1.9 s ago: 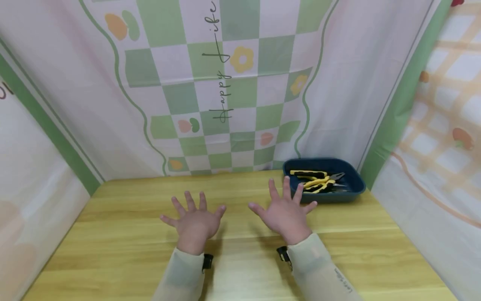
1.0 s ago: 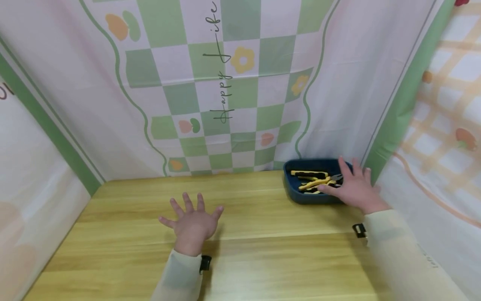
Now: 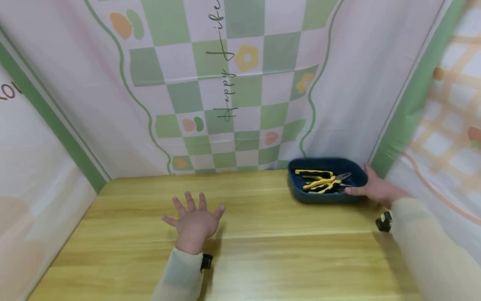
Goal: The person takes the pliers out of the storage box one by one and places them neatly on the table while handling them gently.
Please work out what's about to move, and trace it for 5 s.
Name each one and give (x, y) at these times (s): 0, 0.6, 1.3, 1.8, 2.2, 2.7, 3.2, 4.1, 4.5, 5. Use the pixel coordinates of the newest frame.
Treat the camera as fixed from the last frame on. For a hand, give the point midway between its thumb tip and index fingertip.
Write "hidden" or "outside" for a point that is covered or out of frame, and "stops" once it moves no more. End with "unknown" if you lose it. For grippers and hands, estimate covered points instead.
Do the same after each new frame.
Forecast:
dark blue storage box: (328, 181) (326, 182) (327, 182) (326, 181) (322, 183) (317, 184) (310, 186) (288, 193) (276, 201) (275, 203)
right hand: (365, 176) (364, 181) (365, 181) (365, 181) (362, 182) (356, 184) (348, 185) (327, 191) (317, 199) (316, 198)

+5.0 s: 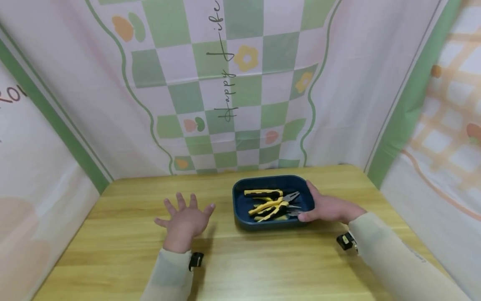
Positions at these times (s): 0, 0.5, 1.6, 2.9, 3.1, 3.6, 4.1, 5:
dark blue storage box: (274, 201) (270, 206) (263, 216) stops
yellow and black combination pliers: (276, 205) (276, 205) (276, 205) (276, 205) (276, 205) (265, 218) (266, 217) (261, 210)
left hand: (213, 199) (212, 199) (212, 185) (261, 210) (262, 218) (263, 226) (259, 218) (258, 213)
right hand: (315, 198) (311, 202) (305, 213) stops

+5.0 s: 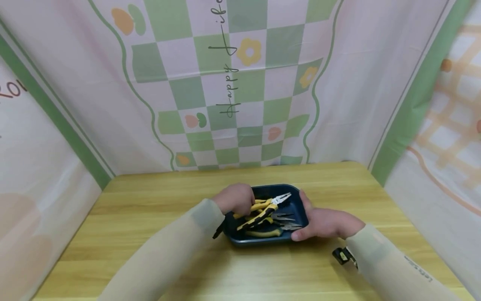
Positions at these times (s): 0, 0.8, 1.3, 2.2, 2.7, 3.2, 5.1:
yellow and black combination pliers: (264, 209) (241, 185) (206, 184) (184, 207) (185, 211) (186, 209) hidden
left hand: (260, 211) (246, 194) (209, 194) (181, 214) (197, 218) (193, 218) unknown

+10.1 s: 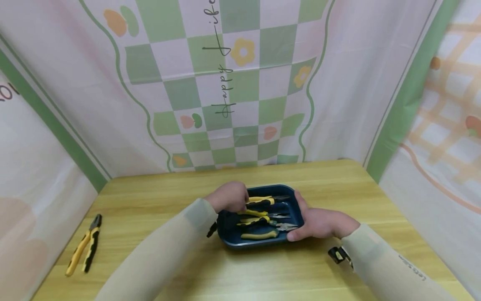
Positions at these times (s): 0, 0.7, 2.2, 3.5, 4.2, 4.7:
yellow and black combination pliers: (260, 201) (257, 193) (193, 205) (204, 214) (201, 215) (184, 216)
left hand: (257, 207) (252, 207) (205, 209) (214, 221) (210, 228) (191, 225)

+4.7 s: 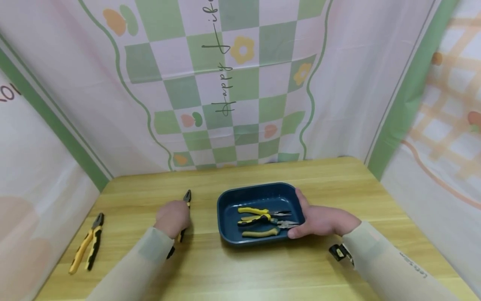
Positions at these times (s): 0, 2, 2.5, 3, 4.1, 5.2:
yellow and black combination pliers: (185, 215) hidden hidden (108, 233) stops

